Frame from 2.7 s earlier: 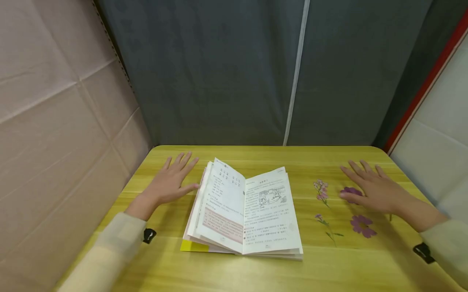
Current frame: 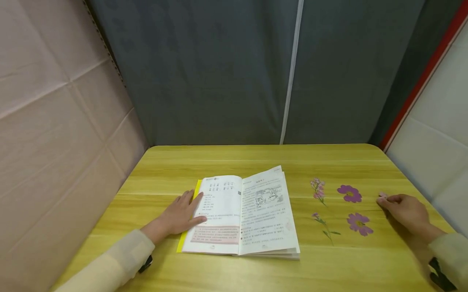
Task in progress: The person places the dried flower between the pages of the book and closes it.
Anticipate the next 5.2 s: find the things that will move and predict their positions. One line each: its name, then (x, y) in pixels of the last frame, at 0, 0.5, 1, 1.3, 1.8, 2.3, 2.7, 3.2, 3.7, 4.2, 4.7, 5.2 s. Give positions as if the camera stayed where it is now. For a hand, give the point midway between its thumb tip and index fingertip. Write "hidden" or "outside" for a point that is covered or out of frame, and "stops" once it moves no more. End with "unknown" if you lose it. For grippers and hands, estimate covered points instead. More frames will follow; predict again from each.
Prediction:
pale pink dried flower sprig: (382, 200) (385, 201) (385, 204) (385, 204) (385, 205) (383, 205) (383, 202) (380, 196) (364, 188) (337, 176) (310, 165) hidden
right hand: (388, 202) (390, 203) (391, 205) (393, 205) (390, 203) (388, 205) (388, 201) (382, 195) (367, 186) (343, 172) (315, 162) unknown

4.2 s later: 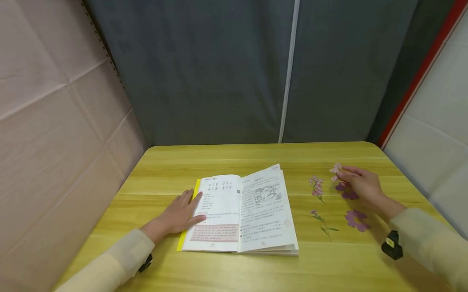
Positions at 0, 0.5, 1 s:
pale pink dried flower sprig: (335, 174) (307, 163) hidden
right hand: (341, 169) (313, 160) unknown

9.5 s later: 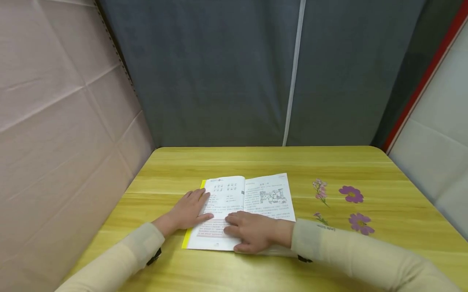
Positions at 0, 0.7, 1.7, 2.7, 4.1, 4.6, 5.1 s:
light purple pressed cosmos flower: (361, 224) (361, 224) (361, 224) (361, 224) (361, 222) (359, 215) (342, 197)
right hand: (227, 243) (228, 240) (292, 201) (361, 207) (362, 218) (363, 210) (351, 197)

